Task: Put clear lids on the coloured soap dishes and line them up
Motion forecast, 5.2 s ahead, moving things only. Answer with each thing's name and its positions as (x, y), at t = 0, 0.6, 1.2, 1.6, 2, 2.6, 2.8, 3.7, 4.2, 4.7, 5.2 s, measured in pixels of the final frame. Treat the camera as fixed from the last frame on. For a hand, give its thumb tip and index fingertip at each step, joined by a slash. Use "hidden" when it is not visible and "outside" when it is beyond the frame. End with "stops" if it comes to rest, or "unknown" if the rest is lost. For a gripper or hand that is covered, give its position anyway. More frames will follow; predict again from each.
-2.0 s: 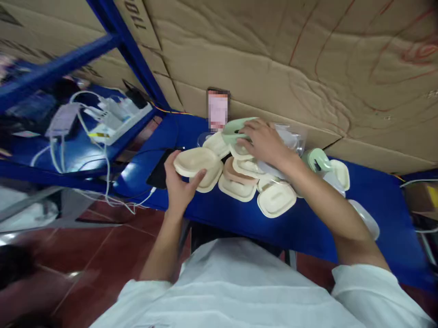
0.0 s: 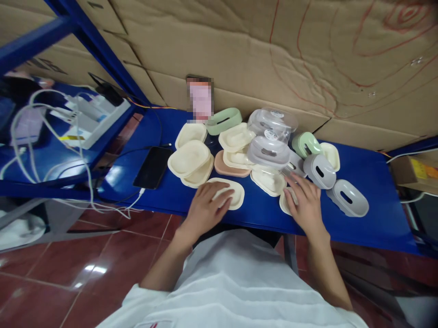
cream soap dish tray: (227, 193) (233, 198) (240, 210) hidden hidden hidden hidden hidden hidden hidden hidden
grey slotted soap dish: (268, 153) (275, 162) (243, 196) (240, 196) (240, 202) (242, 198) (243, 200) (242, 201) (243, 202) (245, 201) (357, 153)
clear lid with sticker: (271, 137) (271, 137) (271, 137) (271, 137) (260, 163) (251, 170) (248, 175) (242, 195) (243, 197) (245, 196) (359, 148)
left hand: (227, 197)/(234, 192) (226, 212)/(230, 206) (228, 210)/(234, 199) (226, 209)/(229, 203) (230, 215)/(229, 210) (235, 199)/(235, 178) (239, 187)/(243, 172) (233, 215)/(235, 205) (233, 215)/(234, 207) (232, 216)/(235, 208) (230, 207)/(238, 194)
right hand: (286, 192)/(284, 179) (291, 179)/(289, 171) (253, 217)/(247, 205) (248, 217)/(241, 206) (259, 181)/(259, 165) (266, 190)/(261, 178) (259, 192)/(260, 172) (254, 218)/(249, 202) (254, 217)/(248, 206) (255, 216)/(251, 198) (355, 163)/(373, 151)

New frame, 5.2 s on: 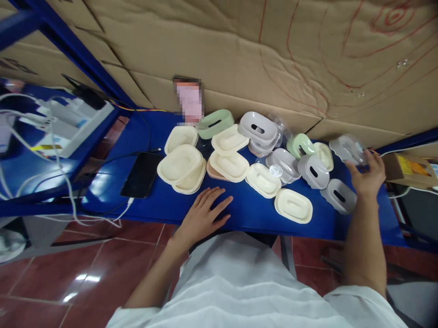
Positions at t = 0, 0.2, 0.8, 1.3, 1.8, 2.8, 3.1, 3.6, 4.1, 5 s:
cream soap dish tray: (229, 165) (229, 165) (229, 165) (236, 187) (245, 196) hidden hidden hidden hidden hidden
peach slotted soap dish: (214, 171) (214, 171) (214, 171) (224, 205) (213, 192) (229, 202) (230, 202) (237, 192) (235, 196) (232, 196)
clear lid with sticker: (277, 169) (277, 169) (277, 169) (277, 169) (277, 169) (277, 169) (277, 169) (285, 165) (236, 192) (232, 193)
cream soap dish tray: (294, 206) (294, 206) (291, 203) (282, 198) stops
left hand: (225, 212)/(233, 198) (223, 201)/(230, 187) (214, 184)/(217, 176) (214, 215)/(224, 208) (198, 211)/(204, 204) (216, 215)/(222, 213) (218, 216)/(222, 211) (225, 207)/(230, 201) (223, 210)/(227, 194) (222, 208)/(226, 194)
right hand: (346, 162)/(362, 149) (342, 164)/(357, 152) (283, 218)/(284, 207) (249, 206)/(244, 196) (254, 217)/(247, 210) (242, 222)/(232, 213) (287, 214)/(290, 200) (279, 176)/(290, 157) (246, 214)/(240, 195) (242, 213)/(234, 194)

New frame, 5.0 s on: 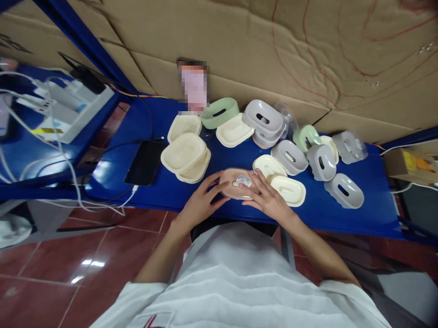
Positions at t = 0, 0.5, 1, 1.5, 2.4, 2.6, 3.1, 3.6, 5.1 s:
peach slotted soap dish: (237, 186) (240, 185) (392, 161) (369, 174) (375, 176) stops
clear lid with sticker: (239, 181) (241, 180) (396, 155) (372, 169) (382, 173) stops
cream soap dish tray: (288, 190) (288, 190) (288, 190) (288, 190) (288, 190) (284, 187) (254, 200) (241, 195) hidden
grey slotted soap dish: (263, 118) (263, 118) (263, 118) (263, 118) (263, 118) (263, 118) (263, 118) (263, 118) (242, 195)
cream soap dish tray: (195, 169) (195, 169) (195, 169) (195, 169) (200, 167) (210, 171) (221, 174) (228, 166) (228, 164)
left hand: (227, 197)/(231, 184) (226, 196)/(230, 183) (226, 195)/(232, 181) (227, 194)/(233, 187) (207, 186)/(209, 179) (211, 192)/(217, 186) (216, 195)/(227, 191) (209, 185)/(225, 176) (231, 210)/(237, 205)
right hand: (245, 203)/(239, 184) (246, 198)/(237, 180) (373, 165)/(410, 156) (355, 163)/(384, 155) (344, 160)/(355, 148) (292, 202)/(289, 193) (256, 216)/(251, 207) (262, 198)/(256, 186) (248, 214)/(242, 207)

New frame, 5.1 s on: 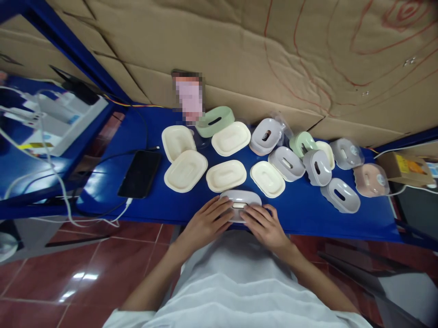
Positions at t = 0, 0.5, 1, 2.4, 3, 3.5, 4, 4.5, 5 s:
grey slotted soap dish: (240, 205) (243, 203) (242, 202) (242, 200) (243, 206) (323, 185) (380, 217) stops
clear lid with sticker: (282, 126) (283, 127) (286, 126) (241, 196) (243, 202) (326, 181) (384, 214) stops
cream soap dish tray: (268, 179) (268, 179) (268, 179) (268, 179) (268, 179) (268, 179) (268, 179) (273, 182) (269, 192)
cream soap dish tray: (227, 176) (227, 176) (227, 176) (227, 176) (227, 176) (227, 176) (226, 174) (236, 191) (226, 181)
left hand: (230, 221)/(235, 215) (234, 218)/(239, 213) (231, 216)/(239, 212) (232, 215)/(235, 192) (232, 219)/(236, 195) (232, 211)/(238, 194) (220, 198)/(224, 190) (228, 210)/(233, 204) (221, 196)/(223, 192)
right hand: (247, 224)/(240, 217) (274, 133)/(286, 122) (292, 126)/(291, 122) (250, 214)/(244, 196) (250, 219)/(244, 204) (317, 203)/(344, 186) (360, 220)/(400, 223) (261, 204)/(266, 185) (269, 210)/(261, 198)

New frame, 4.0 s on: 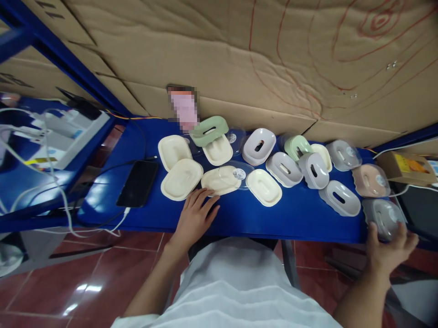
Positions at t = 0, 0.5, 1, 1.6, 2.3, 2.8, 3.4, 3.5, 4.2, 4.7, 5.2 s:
cream soap dish tray: (264, 187) (266, 187) (263, 198) (250, 207) hidden hidden hidden hidden hidden hidden hidden
grey slotted soap dish: (284, 169) (284, 169) (284, 169) (285, 172) (243, 212) (239, 216) (238, 212) (236, 212) (237, 213) (239, 211) (226, 220)
clear lid with sticker: (234, 176) (234, 176) (234, 176) (234, 176) (234, 176) (234, 176) (234, 176) (234, 176) (234, 176) (234, 176) (217, 179)
cream soap dish tray: (221, 180) (231, 197) (221, 188) (221, 181) stops
grey slotted soap dish: (259, 146) (259, 146) (259, 146) (259, 146) (259, 146) (259, 146) (264, 139) (270, 145) (258, 193) (270, 148) (273, 143)
left hand: (216, 205)/(220, 197) (224, 216)/(229, 211) (216, 203)/(219, 198) (235, 220)/(238, 218) (230, 224)/(236, 216) (231, 223)/(231, 206) (230, 222)/(229, 215) (230, 222)/(229, 215) (229, 224)/(231, 210) (227, 222)/(231, 211) (223, 231)/(221, 227)
right hand: (362, 224)/(405, 225) (258, 210)/(261, 190) (266, 215)/(257, 204) (287, 193)/(286, 183) (259, 227)/(249, 217) (278, 200)/(276, 187) (272, 152)/(265, 144) (277, 164)/(271, 153) (263, 211)/(257, 199) (264, 170)/(255, 161) (223, 183)/(227, 164)

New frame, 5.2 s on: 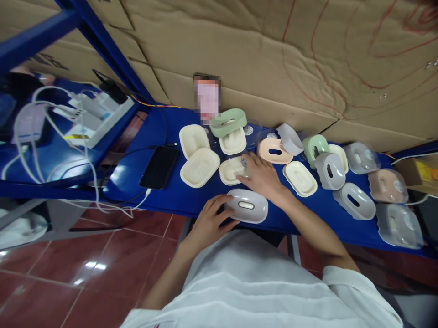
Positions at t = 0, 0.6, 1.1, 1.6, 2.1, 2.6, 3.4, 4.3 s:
grey slotted soap dish: (246, 206) (251, 201) (258, 204) (262, 206) (351, 169) (369, 154) stops
clear lid with sticker: (240, 167) (250, 198) (256, 200) (261, 201) (351, 165) (372, 150) stops
cream soap dish tray: (232, 171) (232, 171) (232, 171) (232, 171) (232, 171) (237, 169) (240, 187) hidden
grey slotted soap dish: (330, 170) (330, 170) (330, 170) (330, 170) (330, 170) (330, 170) (265, 185) (253, 188)
left hand: (236, 219)/(235, 215) (238, 213)/(243, 190) (244, 216)/(247, 192) (247, 216)/(250, 194) (239, 202)/(243, 186) (239, 193)/(244, 183) (242, 202)/(254, 191) (241, 201)/(247, 195)
right hand: (238, 174)/(243, 156) (253, 218)/(242, 204) (256, 222)/(251, 204) (261, 223)/(256, 204) (331, 183)/(353, 164) (360, 157)/(383, 147) (267, 207)/(256, 197) (246, 153)/(251, 126)

